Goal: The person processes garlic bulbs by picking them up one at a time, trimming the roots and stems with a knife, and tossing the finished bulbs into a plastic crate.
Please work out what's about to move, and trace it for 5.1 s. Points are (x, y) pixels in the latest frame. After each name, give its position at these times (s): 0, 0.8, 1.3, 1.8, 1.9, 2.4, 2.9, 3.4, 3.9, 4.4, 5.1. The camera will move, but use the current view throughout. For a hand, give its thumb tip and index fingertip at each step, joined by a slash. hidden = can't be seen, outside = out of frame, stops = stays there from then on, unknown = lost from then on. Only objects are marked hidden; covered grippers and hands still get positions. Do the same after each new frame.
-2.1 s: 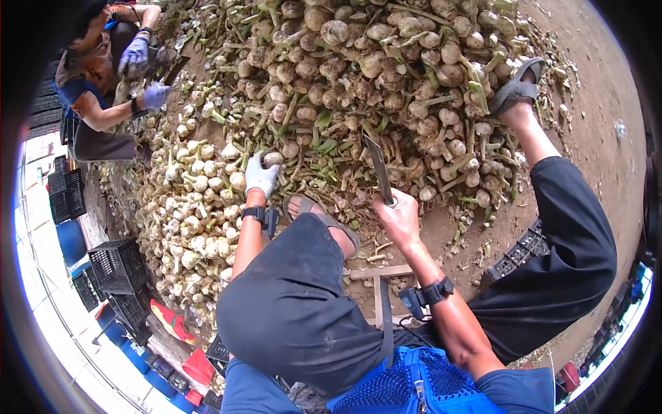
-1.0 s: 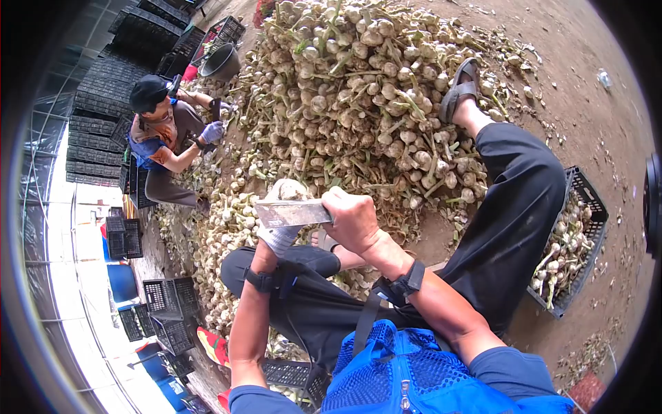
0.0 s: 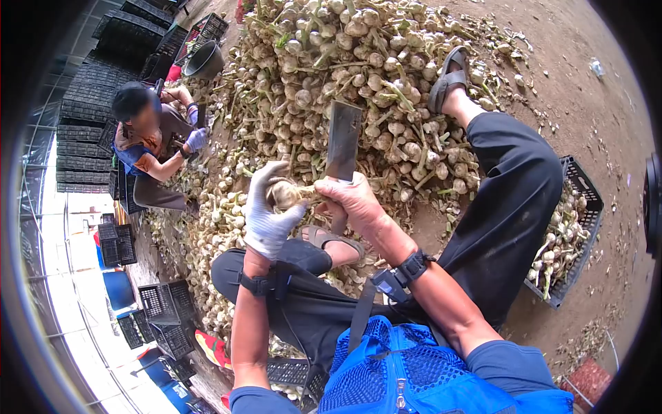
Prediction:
cleaver knife: (342, 150) (368, 187) (369, 192) (355, 175) (339, 170) (265, 215) (285, 211) (306, 186) (328, 197) (360, 181) (366, 187)
garlic bulb: (283, 194) (169, 221) hidden hidden hidden hidden hidden hidden hidden hidden hidden
garlic bulb: hidden hidden hidden (283, 178) (270, 174) (257, 194) (286, 190) (278, 189) (227, 175) (191, 222) hidden
left hand: (306, 200)/(291, 169) (166, 213)/(158, 208) (295, 189)/(297, 180) (290, 182)/(282, 176) (279, 179)/(273, 171) (273, 216)/(270, 194) (300, 208)/(296, 189) (298, 201)/(286, 171) (228, 196)/(232, 161) (204, 220)/(191, 215) (290, 172)/(280, 163)
right hand: (318, 183)/(320, 189) (367, 210)/(368, 216) (367, 211)/(370, 217) (354, 198)/(357, 204) (342, 192)/(346, 196) (293, 214)/(301, 205) (312, 207)/(316, 200) (320, 192)/(328, 191) (335, 217)/(339, 222) (360, 203)/(363, 209) (364, 205)/(368, 212)

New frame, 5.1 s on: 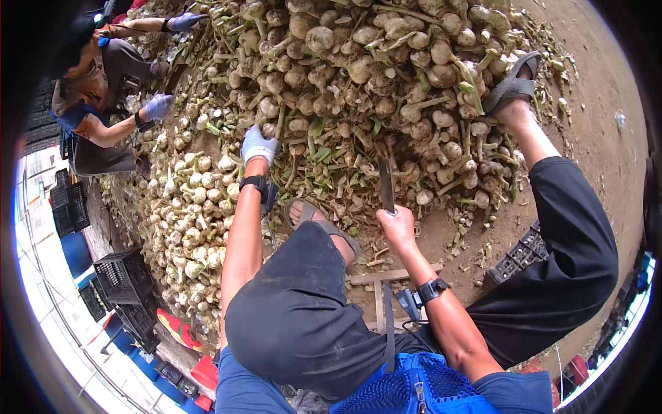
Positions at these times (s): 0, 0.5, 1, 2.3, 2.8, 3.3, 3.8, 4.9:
cleaver knife: (386, 186) (376, 175) (320, 379) (359, 223) (411, 237) (392, 244) (363, 208) (389, 183)
garlic bulb: (268, 130) (230, 148) (337, 380) (357, 300) (373, 348) (295, 293) (271, 291) hidden
left hand: (274, 140)/(261, 124) (232, 166)/(241, 139) (368, 388)/(355, 361) (380, 323)/(373, 282) (404, 370)/(385, 296) (328, 286)/(322, 268) (294, 295)/(281, 261) (293, 131)/(303, 119)
right hand: (381, 211)/(384, 220) (375, 209)/(380, 216) (374, 352)/(404, 351) (384, 232)/(392, 227) (375, 283)/(366, 285) (394, 276)/(396, 278) (369, 239)/(372, 241) (383, 209)/(387, 218)

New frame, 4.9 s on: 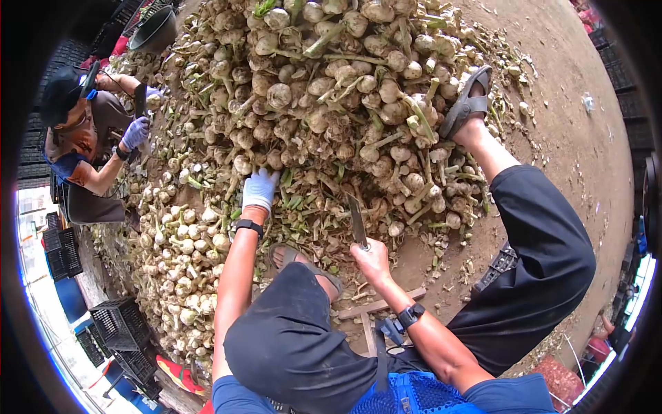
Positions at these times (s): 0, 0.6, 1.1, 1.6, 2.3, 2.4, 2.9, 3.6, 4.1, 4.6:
cleaver knife: (357, 221) (368, 215) (324, 359) (327, 209) (331, 334) (330, 328) (365, 244) (416, 242) (368, 284) (344, 244)
garlic bulb: hidden (232, 185) (292, 311) (334, 359) (318, 310) (319, 309) (345, 321) (303, 317) (272, 313) (225, 326)
left hand: (266, 183)/(275, 171) (236, 200)/(239, 172) (323, 344)/(311, 316) (354, 357)/(362, 347) (340, 334)/(335, 306) (339, 332)/(341, 308) (372, 338)/(357, 291) (316, 308)/(313, 292) (303, 312)/(295, 296) (233, 319)/(233, 296)
right hand: (354, 246)/(359, 254) (353, 248)/(356, 259) (358, 347)/(377, 340) (359, 245)/(363, 248) (350, 321)/(364, 312) (348, 313)/(361, 304) (347, 280)/(347, 292) (366, 291)/(371, 296) (363, 308)/(370, 307) (346, 271)/(347, 269)

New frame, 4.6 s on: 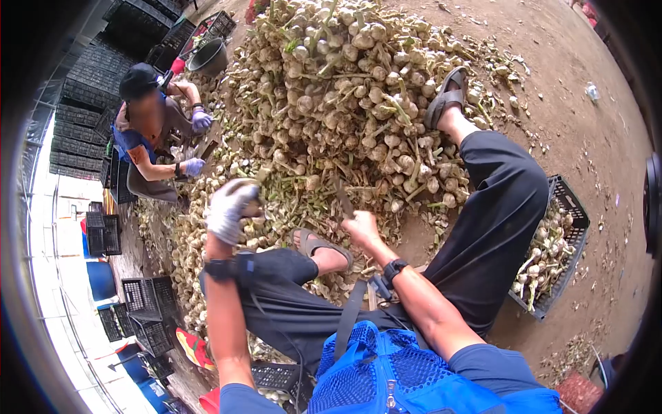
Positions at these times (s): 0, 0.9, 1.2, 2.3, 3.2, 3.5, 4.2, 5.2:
cleaver knife: (344, 201) (369, 187) (343, 168) (328, 162) (327, 152) (323, 158) (356, 190) (334, 176)
garlic bulb: hidden (299, 169) (278, 163) (297, 197) (277, 199) (266, 198) (162, 203) hidden
left hand: (250, 189)/(255, 185) (311, 190)/(311, 172) (287, 172)/(275, 155) (312, 207)/(303, 185) (292, 204)/(291, 192) (278, 196)/(275, 190) (173, 205)/(164, 196) (285, 170)/(287, 166)
right hand: (345, 222)/(347, 224) (363, 206)/(364, 213) (339, 188)/(344, 196) (348, 181)/(353, 183) (326, 185)/(333, 191) (322, 178)/(328, 182) (357, 212)/(360, 216) (335, 194)/(340, 201)

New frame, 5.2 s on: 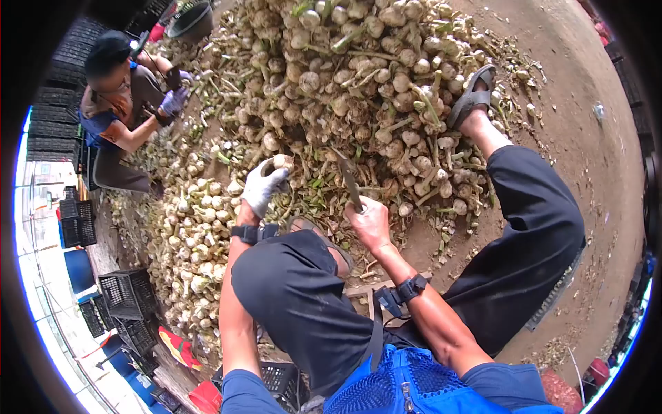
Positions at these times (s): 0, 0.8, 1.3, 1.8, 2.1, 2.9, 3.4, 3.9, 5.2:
cleaver knife: (349, 181) (316, 250) (322, 226) (330, 236) (327, 247) (355, 195) (392, 186) (384, 188) (309, 253)
garlic bulb: (282, 164) (328, 214) (315, 207) (317, 202) (330, 219) (317, 227) (148, 213) hidden hidden
garlic bulb: (271, 141) (271, 141) (271, 141) (271, 141) (271, 141) (271, 141) (271, 141) (271, 141) (309, 217)
left hand: (286, 171)/(288, 163) (344, 242)/(335, 203) (330, 233)/(323, 220) (330, 226)/(329, 204) (347, 245)/(339, 218) (338, 256)/(332, 200) (166, 223)/(155, 205) (262, 162)/(246, 147) (317, 265)/(297, 194)
right hand: (349, 204)/(355, 212) (349, 249)/(364, 242) (345, 226)/(356, 219) (355, 232)/(364, 227) (355, 237)/(366, 231) (346, 231)/(346, 238) (381, 210)/(379, 216) (375, 210)/(376, 219) (346, 251)/(364, 239)

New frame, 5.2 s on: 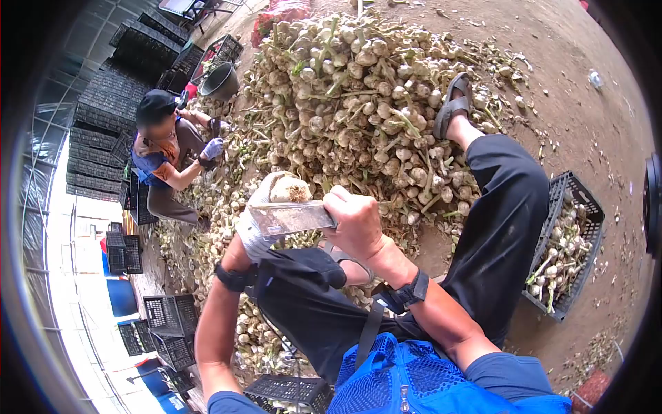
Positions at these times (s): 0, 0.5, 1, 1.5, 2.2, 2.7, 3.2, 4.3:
cleaver knife: (295, 218) (327, 216) (332, 222) (337, 214) (362, 182) (383, 157) (336, 220) (394, 198)
garlic bulb: (290, 191) (324, 199) (325, 206) (322, 200) (323, 185) (278, 192) (264, 190) hidden
left hand: (297, 222)/(287, 184) (334, 223)/(336, 206) (339, 230)/(340, 212) (339, 222)/(335, 200) (344, 200)/(320, 166) (290, 196)/(285, 179) (256, 195)/(271, 180) (317, 131)/(319, 112)
right hand: (321, 220)/(329, 208) (345, 210)/(352, 204) (351, 216)/(358, 208) (352, 210)/(359, 203) (349, 202)/(347, 210) (358, 186)/(359, 191) (342, 239)/(346, 242) (386, 213)/(387, 222)

